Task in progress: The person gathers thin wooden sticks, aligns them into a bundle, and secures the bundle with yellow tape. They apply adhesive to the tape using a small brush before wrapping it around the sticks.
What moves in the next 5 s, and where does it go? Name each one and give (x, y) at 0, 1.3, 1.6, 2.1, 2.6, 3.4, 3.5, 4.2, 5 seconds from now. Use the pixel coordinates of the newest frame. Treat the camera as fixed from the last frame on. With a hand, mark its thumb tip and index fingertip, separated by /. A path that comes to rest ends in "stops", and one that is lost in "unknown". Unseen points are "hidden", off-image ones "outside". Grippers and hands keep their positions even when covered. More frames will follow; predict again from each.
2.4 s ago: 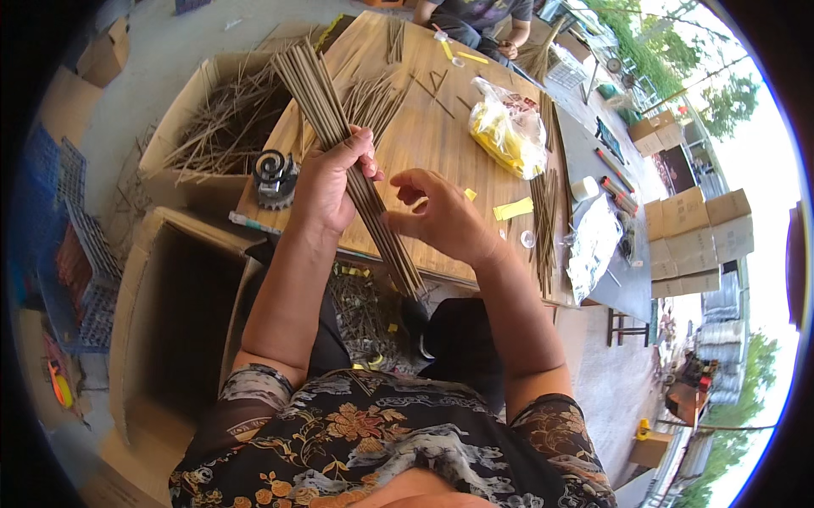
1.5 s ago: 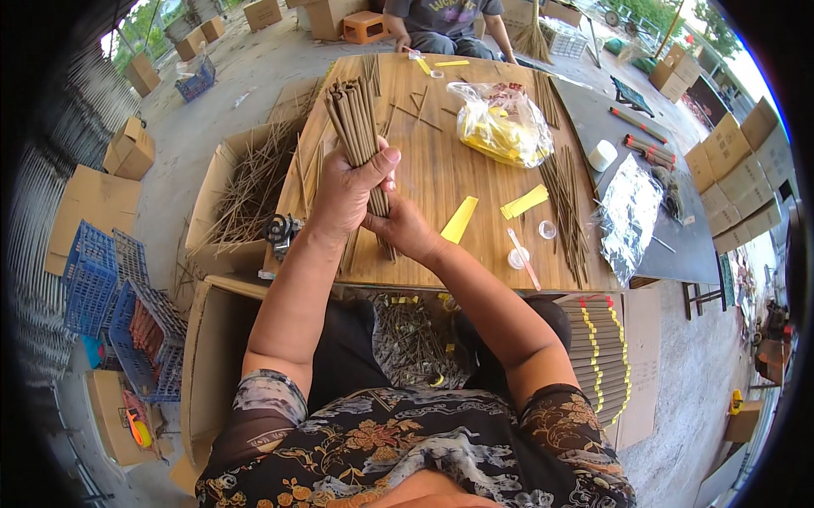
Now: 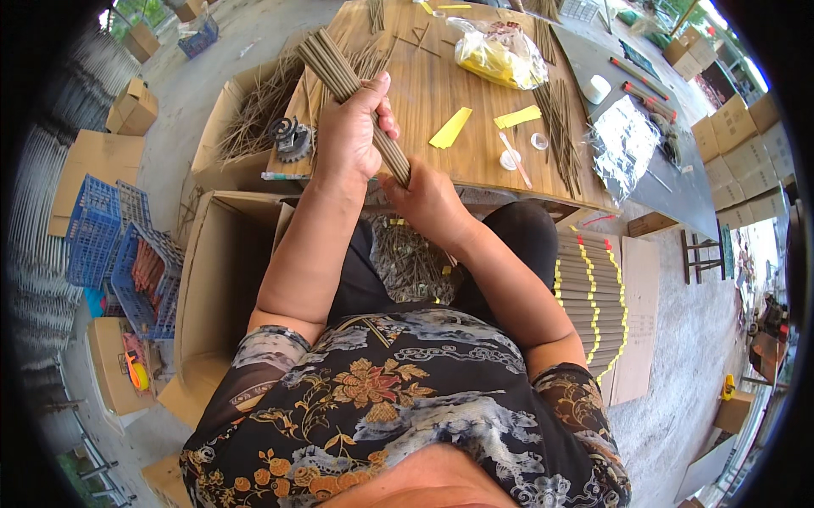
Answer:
bundle of thin wooden sticks: (379, 140) (380, 167) (381, 165) (380, 164) (385, 167) (367, 153) (366, 150) (371, 140) (369, 136)
left hand: (380, 73)/(384, 86) (365, 74)/(369, 91) (366, 73)/(365, 87) (342, 58)/(347, 69) (354, 69)/(356, 82) (343, 73)/(337, 91) (338, 69)/(332, 85) (372, 94)/(369, 111) (356, 92)/(361, 113)
right hand: (380, 184)/(395, 191) (375, 215)/(394, 223) (375, 213)/(395, 220) (384, 208)/(402, 216) (386, 206)/(401, 214) (391, 210)/(410, 208) (393, 206)/(413, 204) (390, 198)/(405, 203) (382, 184)/(398, 185)

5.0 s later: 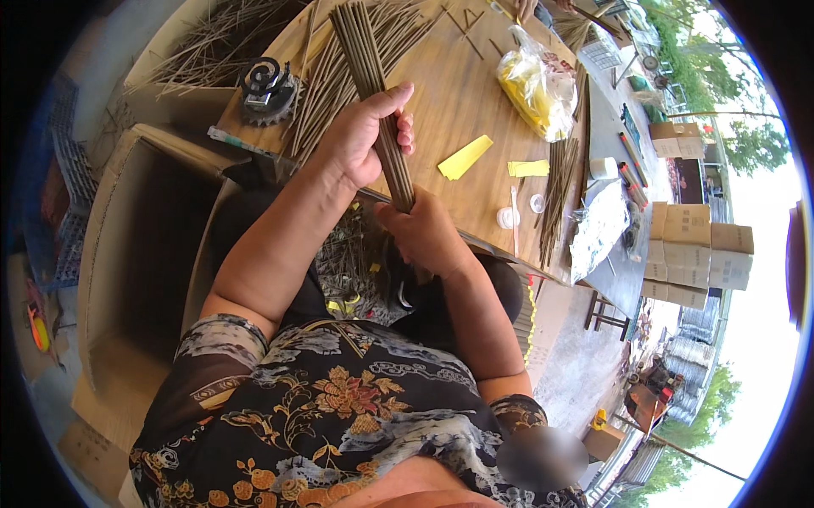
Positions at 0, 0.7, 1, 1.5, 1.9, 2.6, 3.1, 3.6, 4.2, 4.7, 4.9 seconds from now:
bundle of thin wooden sticks: (388, 142) (372, 127) (371, 127) (345, 115) (326, 113) (364, 139) (370, 135) (364, 127) (355, 124) (338, 116) (352, 123)
pair of thin wooden sticks: hidden hidden hidden (400, 211) (470, 199) (443, 136) stops
single thin wooden stick: hidden hidden hidden hidden hidden hidden hidden hidden (381, 188) (467, 201) (453, 155)
left hand: (405, 78)/(395, 109) (383, 69)/(376, 99) (383, 72)/(384, 107) (341, 44)/(340, 79) (313, 34)/(312, 66) (382, 69)/(372, 100) (382, 70)/(372, 107) (375, 67)/(371, 104) (357, 57)/(357, 92) (332, 41)/(322, 77) (360, 55)/(345, 89)
right hand: (377, 208)/(393, 213) (387, 177)/(403, 169) (385, 177)/(401, 177) (410, 220)/(420, 215) (477, 255)/(479, 258) (353, 197)/(362, 211) (360, 183)/(376, 186) (379, 178)/(396, 174) (388, 196)/(397, 192) (469, 236)/(472, 237) (454, 172)/(460, 173)

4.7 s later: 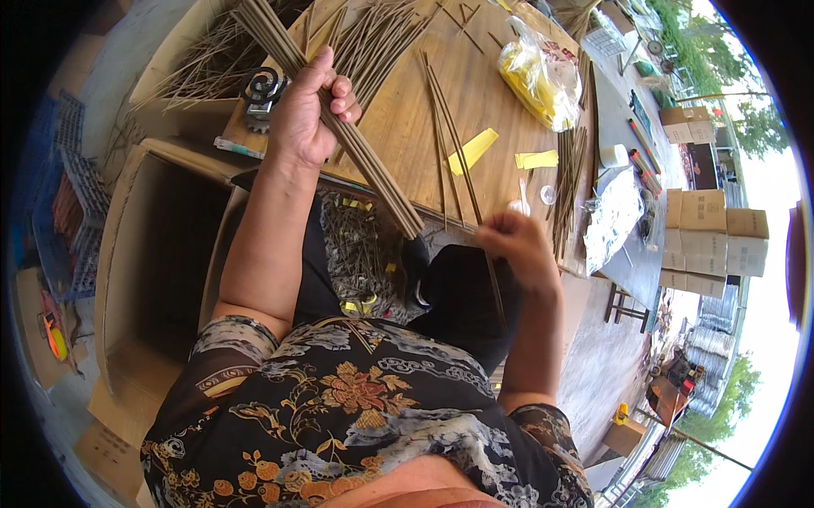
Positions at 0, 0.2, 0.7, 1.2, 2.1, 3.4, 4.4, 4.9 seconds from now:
bundle of thin wooden sticks: (336, 121) (350, 127) (364, 137) (359, 147) (364, 168) (440, 81) (428, 89) (415, 78)
single thin wooden stick: (473, 197) (458, 151) (453, 144) stops
left hand: (323, 49)/(317, 84) (352, 59)/(341, 94) (369, 69)/(365, 96) (346, 59)/(343, 97) (326, 52)/(338, 78) (508, 99)/(476, 110) (497, 104)/(467, 118) (497, 102)/(466, 120)
right hand: (477, 232)/(481, 233) (459, 168)/(466, 169) (360, 194)/(377, 205) (354, 208)/(373, 210) (368, 224)/(392, 240) (387, 125)/(396, 100) (388, 128)/(395, 112) (379, 146)/(385, 135)

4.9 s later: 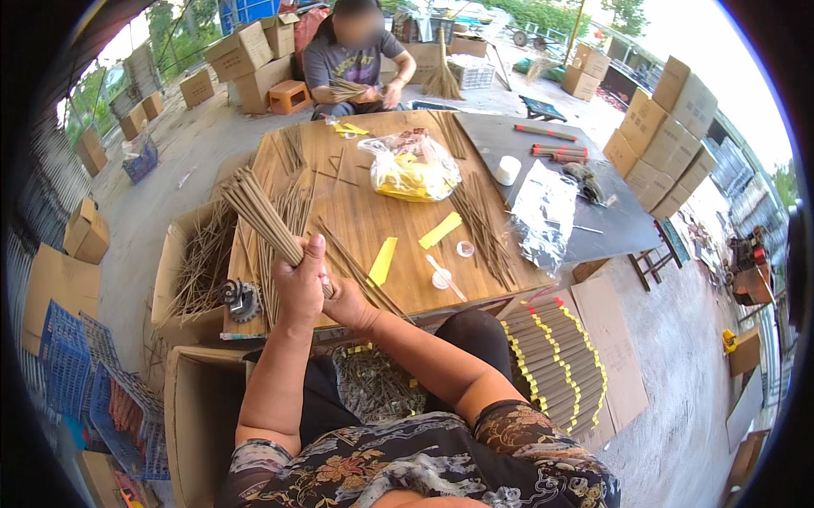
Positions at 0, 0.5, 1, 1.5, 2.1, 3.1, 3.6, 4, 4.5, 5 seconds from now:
bundle of thin wooden sticks: (291, 250) (283, 270) (434, 309) (412, 349) (414, 330) (406, 323) (403, 326) (389, 352) (379, 354) (368, 337)
left hand: (319, 238)/(316, 258) (329, 261)/(322, 282) (422, 357)/(418, 347) (433, 360)/(426, 352) (421, 345)/(410, 333) (406, 335)/(398, 327) (404, 342)/(398, 330) (373, 346)/(397, 364) (361, 346)/(391, 376) (348, 350)/(369, 369)
right hand: (309, 298)/(312, 289) (376, 301)/(375, 273) (420, 286)/(424, 309) (426, 277)/(427, 306) (429, 273)/(435, 300) (414, 268)/(422, 294) (414, 266)/(422, 294) (396, 275)/(407, 305) (382, 277)/(394, 306) (360, 273)/(379, 312)

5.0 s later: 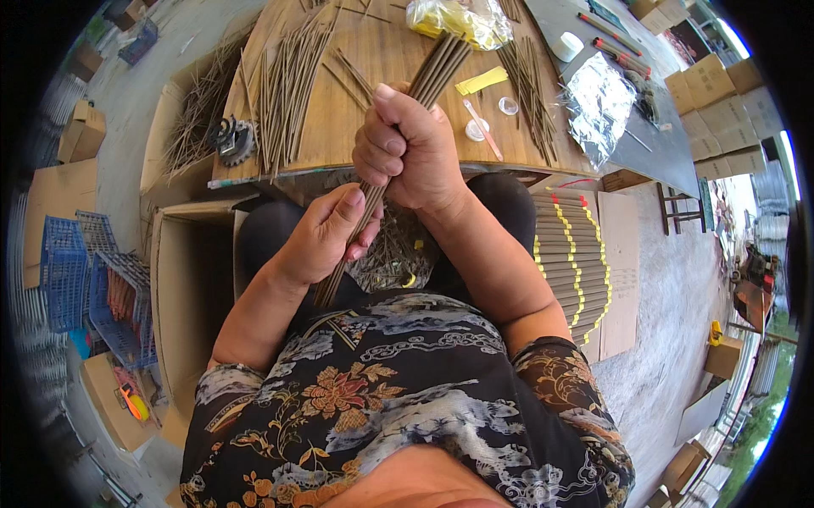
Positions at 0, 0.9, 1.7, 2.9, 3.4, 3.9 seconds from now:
bundle of thin wooden sticks: (384, 171) (324, 102) (303, 117) (340, 102) (370, 106) (408, 121)
yellow tape strip: (407, 104) (407, 104) (407, 104) (378, 116) (399, 148) (548, 148)
left hand: (355, 189)/(379, 217) (306, 79)/(333, 92) (289, 97)/(312, 106) (326, 91)/(346, 104) (350, 92)/(386, 103) (375, 102)/(404, 125)
right hand: (387, 83)/(406, 137) (356, 142)/(358, 139) (400, 168)/(399, 160) (373, 133)/(397, 132) (385, 172)/(409, 165) (507, 160)/(505, 159)

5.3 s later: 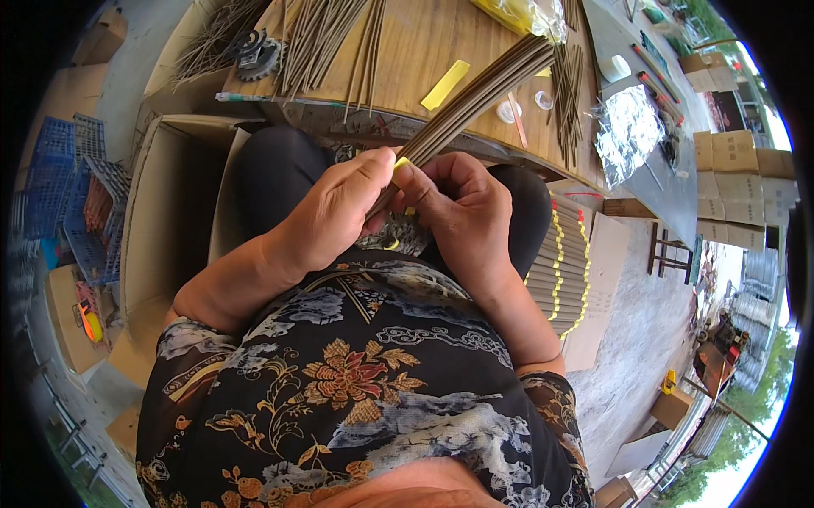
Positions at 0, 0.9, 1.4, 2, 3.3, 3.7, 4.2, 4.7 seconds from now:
bundle of thin wooden sticks: (417, 152) (420, 156) (424, 142) (442, 171) (460, 184) (463, 183) (463, 176) (456, 147)
yellow tape strip: (401, 164) (405, 175) (391, 128) (396, 153) (410, 191) (420, 204) (437, 206) (437, 178)
left hand: (388, 153)/(416, 186) (392, 147)/(410, 191) (400, 154)/(412, 129) (419, 180)/(417, 112) (432, 196)/(441, 186) (422, 196)/(436, 172) (431, 202)/(448, 162) (404, 169)/(432, 141)
right hand: (403, 175)/(417, 186) (410, 181)/(425, 192) (414, 178)/(420, 175) (436, 202)/(426, 187) (440, 183)/(443, 179) (445, 177)/(453, 170) (459, 167)/(460, 171) (453, 145)/(447, 149)

